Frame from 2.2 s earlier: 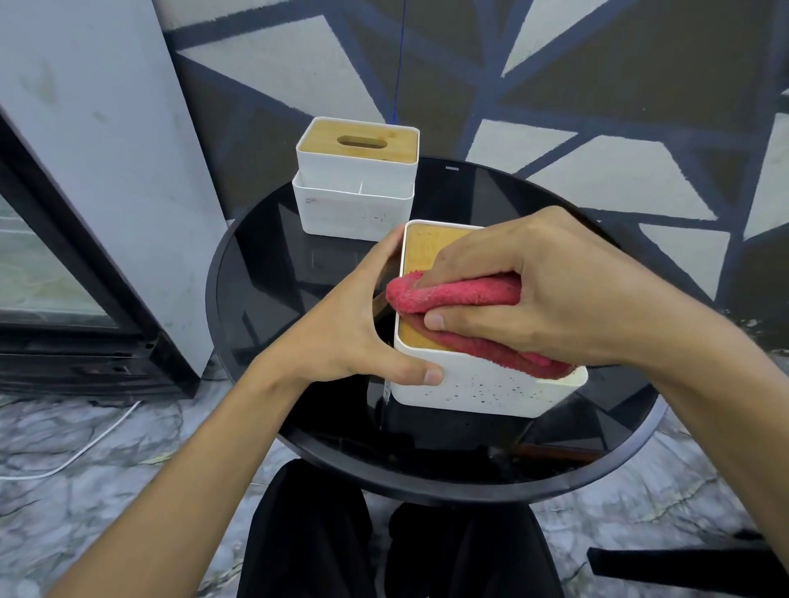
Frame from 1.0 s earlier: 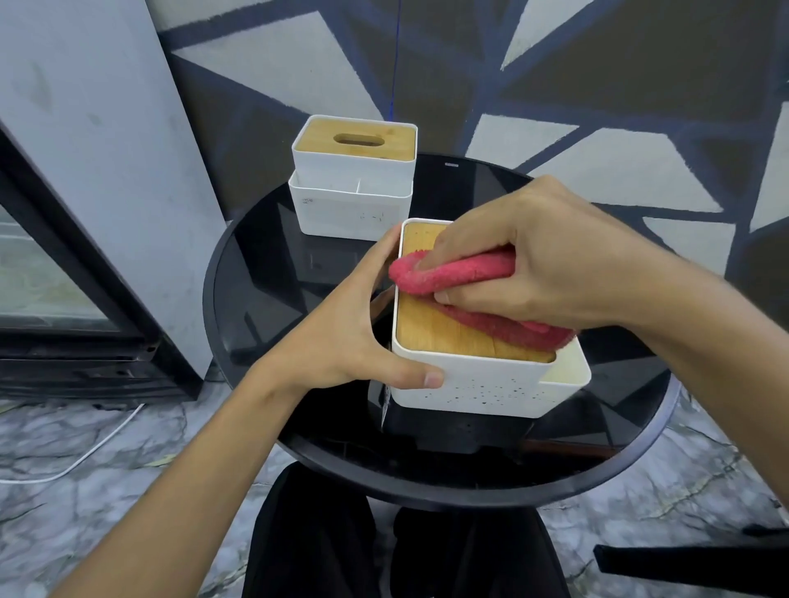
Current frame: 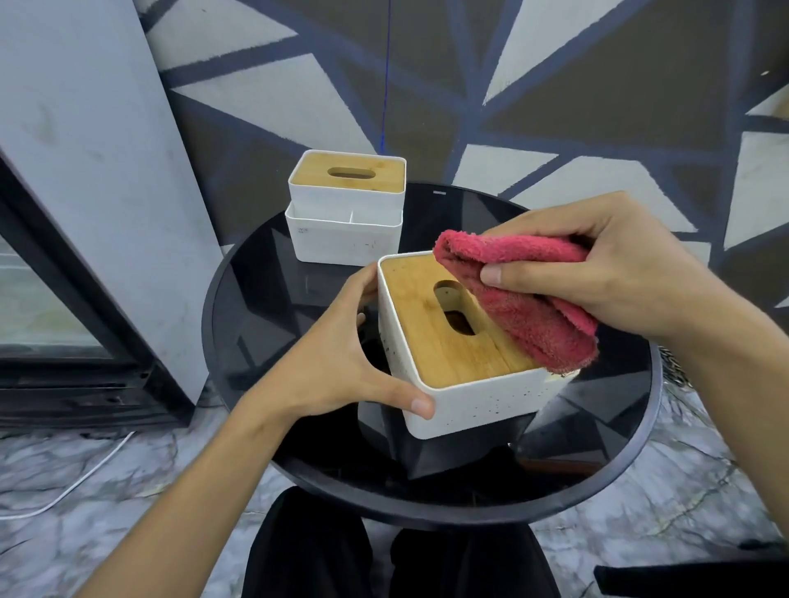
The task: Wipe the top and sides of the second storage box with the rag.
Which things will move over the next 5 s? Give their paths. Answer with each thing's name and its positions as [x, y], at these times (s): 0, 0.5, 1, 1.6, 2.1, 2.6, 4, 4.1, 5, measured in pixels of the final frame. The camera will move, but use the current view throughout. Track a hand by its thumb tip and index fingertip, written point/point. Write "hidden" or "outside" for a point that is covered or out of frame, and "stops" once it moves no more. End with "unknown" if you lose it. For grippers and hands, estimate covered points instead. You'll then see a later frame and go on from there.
white storage box with wooden lid: [466, 343] [438, 352] [473, 359] [475, 355] [475, 355] [475, 364] [473, 362] [473, 362] [475, 356]
red rag: [520, 293] [509, 292] [510, 303] [492, 286] [456, 301] [457, 353] [465, 356] [469, 354] [459, 316]
left hand: [435, 412]/[409, 266] [469, 418]/[363, 311] [497, 425]/[393, 372] [442, 407]/[406, 265] [446, 391]/[414, 274] [453, 391]/[425, 268] [443, 393]/[405, 270] [443, 395]/[408, 272] [444, 391]/[415, 275]
right hand: [491, 274]/[473, 245] [478, 274]/[462, 244] [478, 284]/[464, 254] [455, 267]/[434, 236] [412, 292]/[381, 289] [424, 363]/[384, 370] [436, 393]/[400, 365] [438, 391]/[406, 365] [427, 339]/[389, 309]

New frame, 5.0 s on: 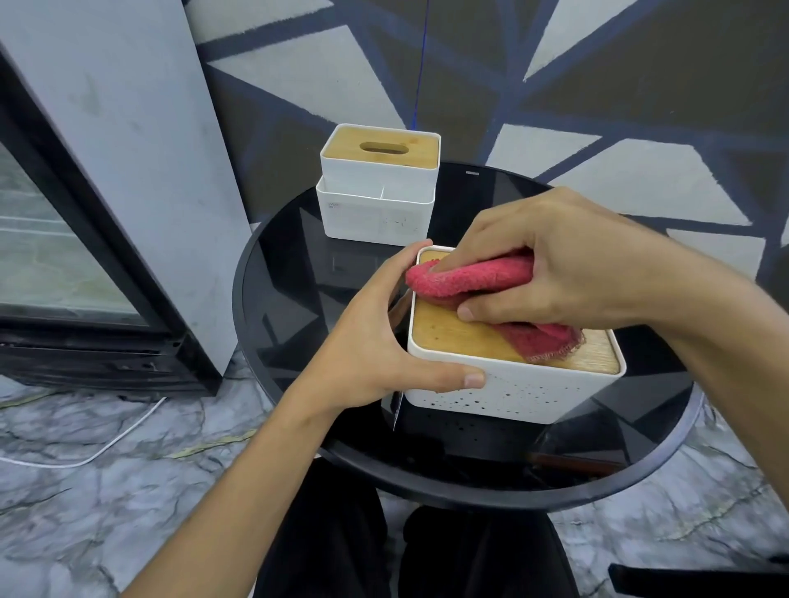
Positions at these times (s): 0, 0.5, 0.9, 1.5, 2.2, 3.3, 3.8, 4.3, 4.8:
white storage box with wooden lid: [508, 338] [507, 341] [505, 340] [484, 332] [482, 320] [503, 327] stops
red rag: [496, 293] [497, 318] [512, 318] [562, 281] [575, 277] [524, 252] [525, 288] [528, 302] [546, 306]
left hand: [473, 371]/[448, 252] [469, 377]/[437, 249] [475, 385]/[438, 247] [459, 401]/[413, 262] [491, 354]/[417, 353] [487, 384]/[455, 272] [485, 384]/[462, 281] stops
right hand: [460, 315]/[422, 283] [470, 350]/[434, 328] [484, 350]/[443, 315] [538, 292]/[508, 246] [542, 281]/[519, 236] [483, 246]/[463, 219] [488, 297]/[454, 279] [496, 323]/[457, 301] [518, 331]/[462, 275]

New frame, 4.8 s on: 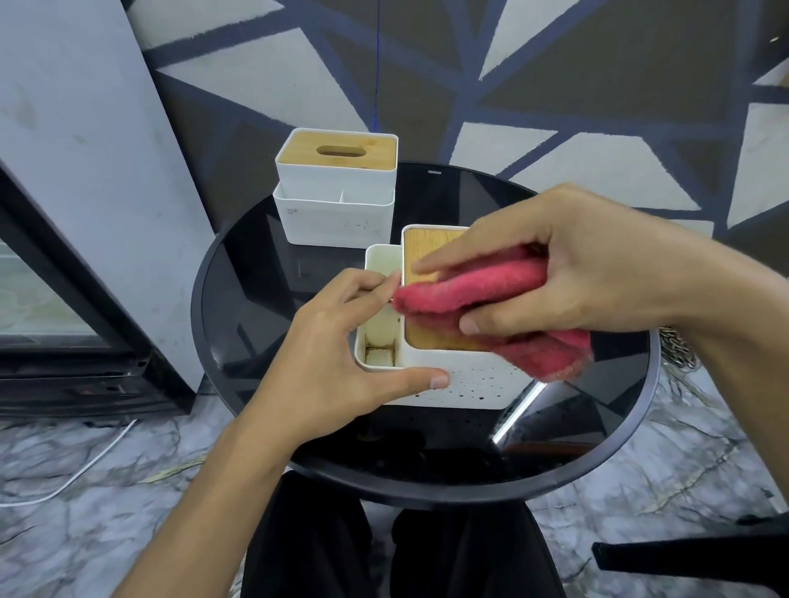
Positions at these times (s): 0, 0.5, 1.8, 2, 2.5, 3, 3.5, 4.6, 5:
red rag: [493, 302] [474, 272] [474, 244] [479, 279] [477, 321] [484, 324] [500, 302] [538, 282] [545, 280]
left hand: [446, 380]/[421, 286] [448, 381]/[417, 277] [444, 381]/[409, 276] [447, 381]/[420, 280] [444, 380]/[422, 295] [442, 382]/[416, 280] [449, 381]/[421, 284] [417, 336]/[475, 281] [421, 353]/[477, 295]
right hand: [469, 329]/[411, 277] [444, 295]/[405, 267] [432, 258]/[406, 232] [439, 298]/[407, 276] [451, 347]/[413, 335] [458, 356]/[411, 338] [473, 323]/[434, 286] [513, 292]/[487, 242] [520, 287]/[494, 236]

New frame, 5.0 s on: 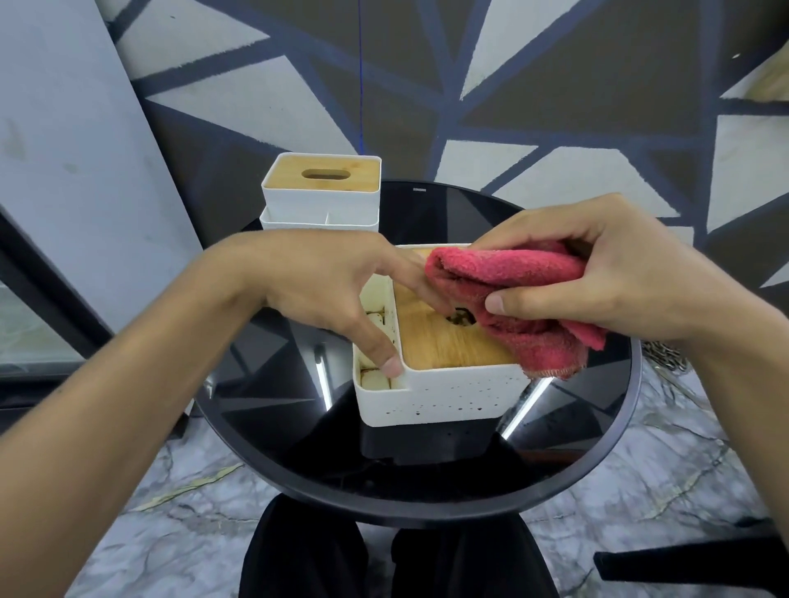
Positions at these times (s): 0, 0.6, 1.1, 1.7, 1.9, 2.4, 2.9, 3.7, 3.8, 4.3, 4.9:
white storage box with wooden lid: [444, 335] [429, 315] [411, 315] [416, 311] [417, 311] [416, 311] [417, 310] stops
red rag: [518, 298] [573, 293] [503, 332] [487, 309] [484, 301] [488, 333] [484, 284] [485, 338] [485, 347] [483, 280] [474, 300]
left hand: [404, 372]/[457, 313] [476, 343]/[454, 286] [477, 329]/[436, 279] [478, 324]/[433, 280] [481, 324]/[433, 277] [479, 326]/[432, 281] [470, 324]/[429, 281] [472, 325]/[431, 279] stops
right hand: [495, 306]/[467, 259] [550, 289]/[564, 239] [496, 319]/[505, 289] [514, 286]/[495, 259] [505, 287]/[500, 255] [505, 320]/[501, 281] [505, 275]/[494, 244] [503, 319]/[491, 287] [501, 335]/[497, 296] [509, 271]/[494, 243] [494, 288]/[470, 273]

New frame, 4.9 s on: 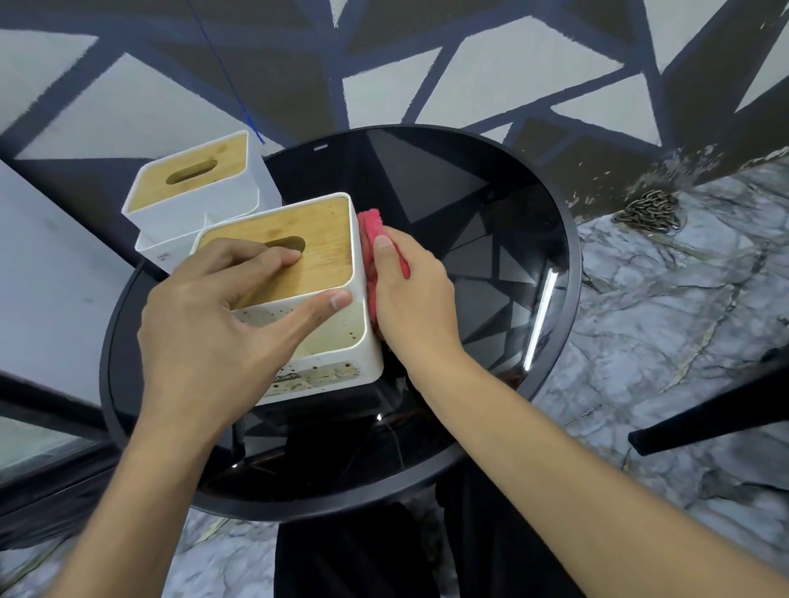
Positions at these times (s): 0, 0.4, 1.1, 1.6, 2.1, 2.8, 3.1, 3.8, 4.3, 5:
white storage box with wooden lid: [290, 291] [288, 293] [289, 292] [282, 297] [275, 298] [281, 300] [283, 303] [272, 305] [283, 301] [274, 303]
red rag: [374, 253] [362, 299] [369, 233] [393, 258] [403, 285] [400, 284] [400, 285] [393, 289] [381, 265] [356, 291]
left hand: [345, 287]/[303, 250] [345, 285]/[305, 252] [343, 285]/[301, 252] [312, 277]/[302, 246] [283, 292]/[297, 254] [307, 246]/[270, 271] [314, 270]/[282, 243] [270, 368]/[275, 265] [293, 359]/[279, 268] [295, 355]/[282, 273]
right hand: [386, 232]/[361, 224] [382, 276]/[355, 243] [384, 224]/[363, 213] [411, 220]/[382, 210] [423, 241]/[394, 227] [422, 242]/[396, 225] [414, 238]/[389, 222] [412, 244]/[387, 223] [401, 240]/[377, 223] [374, 276]/[355, 243]

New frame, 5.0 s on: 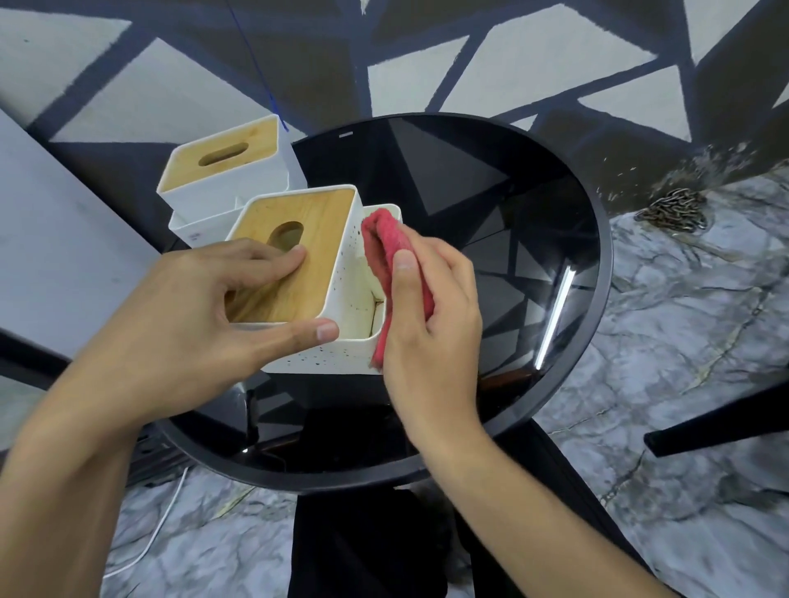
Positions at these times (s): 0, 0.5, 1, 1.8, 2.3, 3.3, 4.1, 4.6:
red rag: [388, 271] [407, 239] [392, 338] [406, 237] [396, 319] [417, 222] [388, 254] [394, 303]
left hand: [333, 328]/[315, 251] [334, 325]/[315, 253] [332, 326]/[314, 253] [334, 325]/[315, 254] [334, 325]/[315, 254] [320, 330]/[312, 248] [350, 311]/[321, 247] [352, 310]/[319, 247]
right hand: [408, 257]/[389, 223] [426, 222]/[390, 238] [411, 303]/[386, 273] [429, 221]/[400, 219] [417, 291]/[394, 263] [427, 194]/[419, 161] [370, 210]/[375, 248] [373, 257]/[373, 290]

